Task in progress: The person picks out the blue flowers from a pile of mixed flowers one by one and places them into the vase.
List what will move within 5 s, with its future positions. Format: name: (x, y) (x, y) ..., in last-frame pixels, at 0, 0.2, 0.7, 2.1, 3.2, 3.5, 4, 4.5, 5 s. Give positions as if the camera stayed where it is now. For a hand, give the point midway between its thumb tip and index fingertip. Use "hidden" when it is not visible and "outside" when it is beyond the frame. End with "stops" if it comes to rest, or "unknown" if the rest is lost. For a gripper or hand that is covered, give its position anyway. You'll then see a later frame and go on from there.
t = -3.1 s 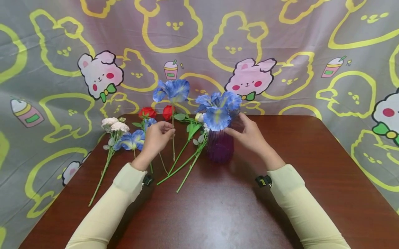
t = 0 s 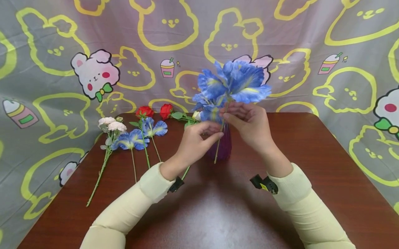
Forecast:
blue iris flower: (234, 88) (236, 87) (250, 82) (320, 51) (334, 44) (325, 46) (301, 54) (277, 64) (266, 72)
left hand: (222, 132) (219, 132) (209, 135) (212, 127) stops
right hand: (224, 112) (226, 111) (238, 106) (288, 72) (294, 62) (288, 62) (272, 70) (255, 79) (247, 87)

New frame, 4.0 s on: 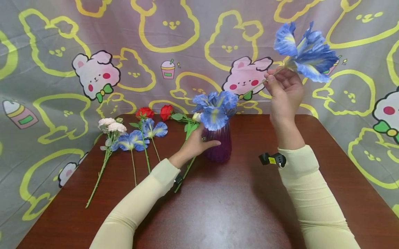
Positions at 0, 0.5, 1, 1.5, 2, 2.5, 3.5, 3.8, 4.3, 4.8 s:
blue iris flower: (301, 57) (277, 67) (266, 74) (256, 78) (246, 80) (239, 85) (237, 88) stops
right hand: (272, 72) (256, 81) (247, 89) (240, 93) (232, 95) (229, 97) (229, 97) (232, 99) (234, 102) (233, 112)

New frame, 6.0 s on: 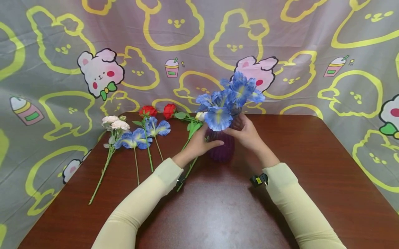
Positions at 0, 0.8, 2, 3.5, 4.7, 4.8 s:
blue iris flower: (155, 129) (155, 129) (155, 129) (155, 129) (159, 118) (160, 117)
left hand: (219, 129) (217, 130) (170, 149) (162, 158) (164, 151) (164, 151)

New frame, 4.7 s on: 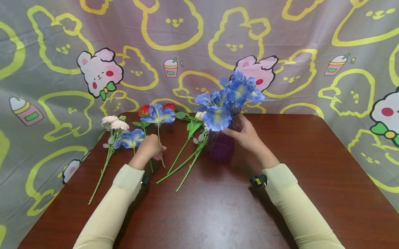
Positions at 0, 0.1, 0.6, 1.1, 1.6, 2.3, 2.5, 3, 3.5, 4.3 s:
blue iris flower: (158, 118) (159, 117) (161, 107) (165, 97) (170, 85) (175, 79) (182, 80) (209, 95) (226, 99) (232, 100)
left hand: (163, 152) (164, 151) (168, 143) (174, 135) (183, 130) (191, 127) (195, 129) (208, 139) (217, 145) (220, 149)
right hand: (226, 119) (226, 119) (226, 119) (226, 121) (230, 120) (243, 113) (238, 113) (222, 115) (218, 120) (225, 120)

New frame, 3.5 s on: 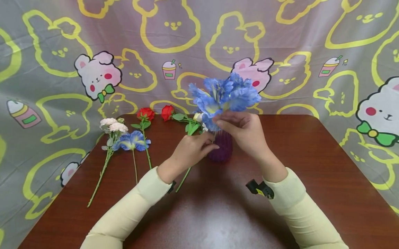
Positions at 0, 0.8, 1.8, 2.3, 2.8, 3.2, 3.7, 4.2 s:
blue iris flower: (223, 100) (229, 101) (278, 78) (309, 64) (343, 53) (338, 56) (341, 55) (315, 65)
left hand: (215, 145) (218, 149) (208, 139) (210, 136) (214, 134) stops
right hand: (216, 120) (222, 120) (259, 97) (280, 83) (301, 73) (296, 73) (297, 69) (281, 78)

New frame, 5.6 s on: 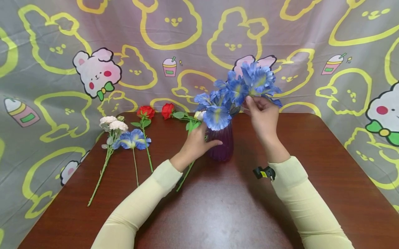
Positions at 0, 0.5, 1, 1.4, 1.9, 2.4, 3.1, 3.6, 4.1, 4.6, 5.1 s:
blue iris flower: (258, 83) (253, 83) (251, 83) (250, 83) (250, 85) (250, 90) (252, 95) stops
right hand: (246, 98) (244, 97) (241, 99) (241, 100) (239, 104) (240, 108) (240, 112) (231, 120) (225, 121) stops

